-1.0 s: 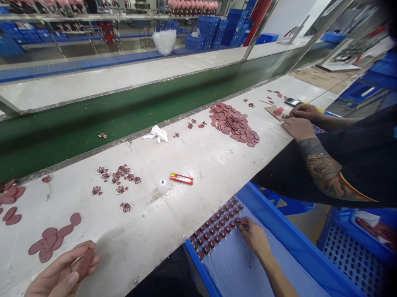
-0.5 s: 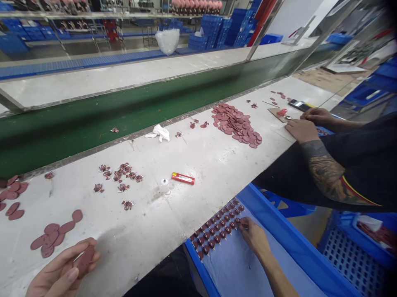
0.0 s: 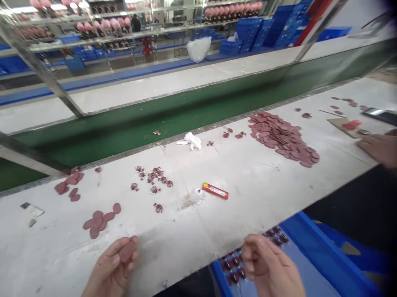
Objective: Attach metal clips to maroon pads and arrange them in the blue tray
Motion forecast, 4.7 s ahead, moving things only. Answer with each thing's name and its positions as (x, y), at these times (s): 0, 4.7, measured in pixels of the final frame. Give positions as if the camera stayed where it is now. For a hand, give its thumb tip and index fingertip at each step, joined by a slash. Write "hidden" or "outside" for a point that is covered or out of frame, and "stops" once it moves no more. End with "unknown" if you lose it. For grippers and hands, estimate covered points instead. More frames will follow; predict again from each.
maroon oval pad: (127, 251) (140, 257)
left hand: (123, 250)/(124, 240) (136, 261)/(146, 242)

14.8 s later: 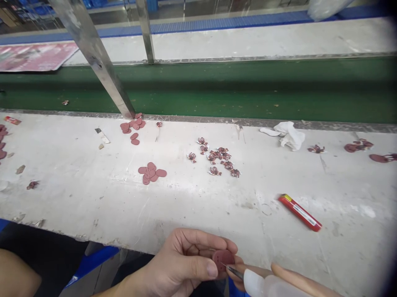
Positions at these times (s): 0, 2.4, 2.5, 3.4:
maroon oval pad: (223, 261) (220, 257) (220, 257) (206, 244)
left hand: (222, 276)/(223, 245) (220, 273)/(220, 242) (219, 271)/(219, 242) (205, 250)/(208, 231)

